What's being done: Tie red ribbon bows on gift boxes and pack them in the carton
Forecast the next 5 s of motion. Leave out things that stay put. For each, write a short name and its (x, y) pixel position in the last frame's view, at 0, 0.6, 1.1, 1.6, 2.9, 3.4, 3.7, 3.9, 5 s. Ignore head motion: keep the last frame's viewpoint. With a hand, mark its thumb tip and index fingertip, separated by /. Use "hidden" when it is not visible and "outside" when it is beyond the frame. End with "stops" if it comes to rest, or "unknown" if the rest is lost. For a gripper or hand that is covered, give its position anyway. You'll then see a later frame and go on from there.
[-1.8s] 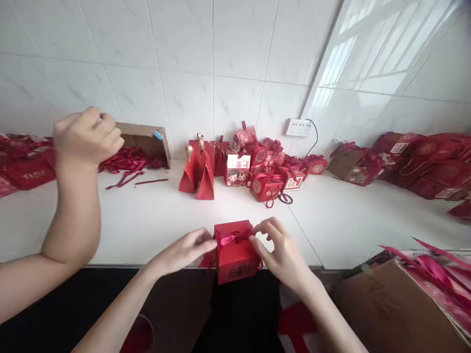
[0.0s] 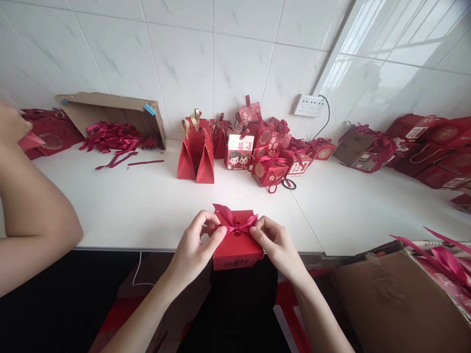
left hand: (224, 226)/(217, 231) (225, 227)/(213, 242) (222, 228)/(213, 241) (220, 229)/(208, 239) (234, 232)/(241, 224) (237, 227)/(241, 228) (229, 226)/(234, 225) (220, 227)/(223, 230) (234, 221)/(229, 229)
right hand: (251, 225)/(258, 238) (250, 228)/(257, 240) (250, 226)/(261, 238) (254, 225)/(267, 238) (264, 222)/(262, 233) (243, 194)/(246, 204) (251, 198)/(252, 206) (267, 221)/(268, 224) (252, 234)/(261, 236)

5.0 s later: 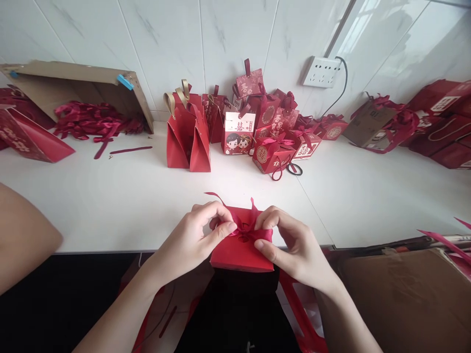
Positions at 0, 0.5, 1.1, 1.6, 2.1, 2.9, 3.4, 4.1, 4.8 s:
left hand: (234, 222)/(228, 231) (230, 218)/(230, 222) (225, 221)/(231, 221) (222, 222)/(220, 229) (226, 226)/(219, 243) (225, 228)/(211, 244) (227, 230)/(217, 245) (226, 229)/(213, 245) (223, 234)/(206, 255)
right hand: (257, 239)/(268, 241) (262, 229)/(276, 240) (259, 232)/(271, 245) (251, 237)/(260, 245) (257, 228)/(267, 245) (257, 226)/(265, 244) (255, 238)/(257, 245) (262, 228)/(267, 248) (260, 233)/(279, 253)

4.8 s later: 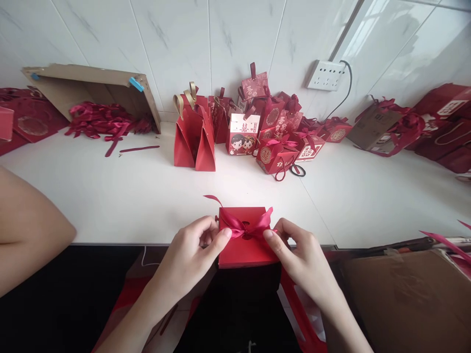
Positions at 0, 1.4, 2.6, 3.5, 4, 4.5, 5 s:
red gift box with ribbon bow: (247, 237) (245, 243) (244, 243) (244, 255) (242, 318) (243, 275) (244, 233)
left hand: (229, 229)/(212, 249) (239, 203)/(243, 210) (238, 194)/(234, 202) (211, 203)/(210, 203) (216, 282)/(226, 272) unknown
right hand: (264, 229)/(282, 249) (255, 209)/(248, 202) (253, 194)/(261, 202) (273, 200)/(268, 202) (263, 312)/(258, 278) unknown

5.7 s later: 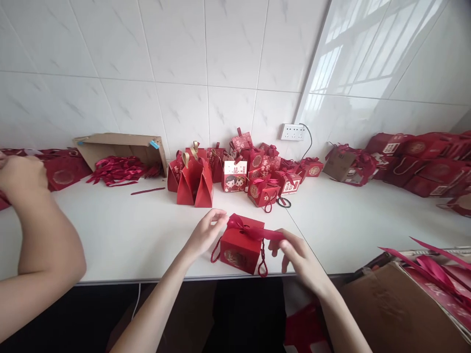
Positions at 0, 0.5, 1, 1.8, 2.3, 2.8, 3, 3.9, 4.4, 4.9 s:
left hand: (227, 215)/(227, 215) (245, 240)/(239, 216) (232, 225)/(237, 224) (244, 227)/(245, 227) (242, 226)/(249, 232) (241, 220)/(245, 217) (227, 212)/(222, 221) (229, 222)/(222, 232) stops
right hand: (276, 235)/(267, 243) (263, 217)/(267, 230) (236, 254)/(235, 270) (267, 235)/(266, 248) (258, 244)/(268, 267) (276, 230)/(277, 246) (260, 226)/(259, 220) (253, 219)/(258, 217) (259, 227)/(258, 222) (237, 250)/(227, 246)

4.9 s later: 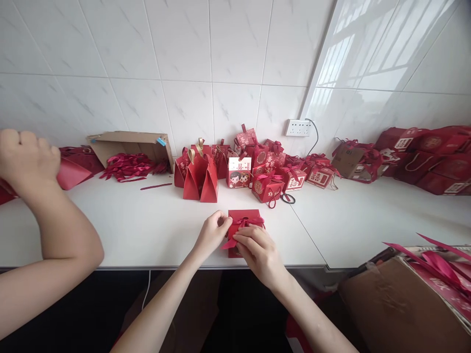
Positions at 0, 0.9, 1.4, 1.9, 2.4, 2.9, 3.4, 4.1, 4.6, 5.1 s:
red gift box with ribbon bow: (244, 231) (246, 231) (247, 236) (247, 239) (245, 238) (245, 240) (245, 240) (263, 235) (323, 257) (386, 288)
left hand: (231, 218)/(226, 226) (245, 220)/(247, 222) (245, 220)/(249, 223) (261, 241)/(256, 241) (229, 213)/(217, 230) (230, 221)/(222, 235) (227, 218)/(222, 235) (261, 250)/(264, 257) (336, 296)/(343, 309) (413, 343)/outside
right hand: (241, 241)/(231, 238) (240, 259)/(234, 260) (259, 212)/(265, 229) (251, 219)/(264, 230) (255, 211)/(260, 224) (258, 218)/(263, 230) (271, 214)/(268, 228) (262, 254)/(293, 217) (317, 278)/(393, 258) (367, 306)/outside

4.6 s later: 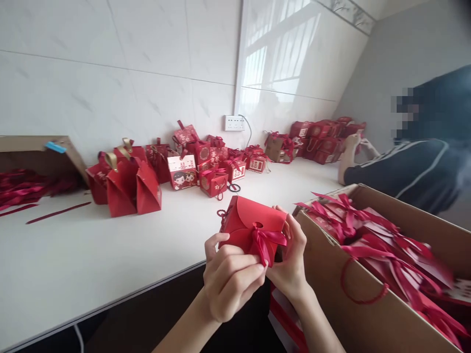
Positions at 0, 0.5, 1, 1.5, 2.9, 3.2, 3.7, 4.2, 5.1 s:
red gift box with ribbon bow: (253, 232) (293, 238) (312, 244) (322, 250) outside outside outside outside hidden
left hand: (260, 260)/(262, 268) (300, 269)/(303, 281) (327, 284)/(334, 302) (336, 292)/(346, 313) (351, 253)/(367, 251) (423, 274)/(397, 258) outside (431, 338)/(461, 335) (387, 323)/(396, 294)
right hand: (252, 251)/(289, 216) (283, 257)/(339, 227) (301, 264)/(370, 236) (308, 268)/(385, 242) outside (462, 336)/outside outside unknown

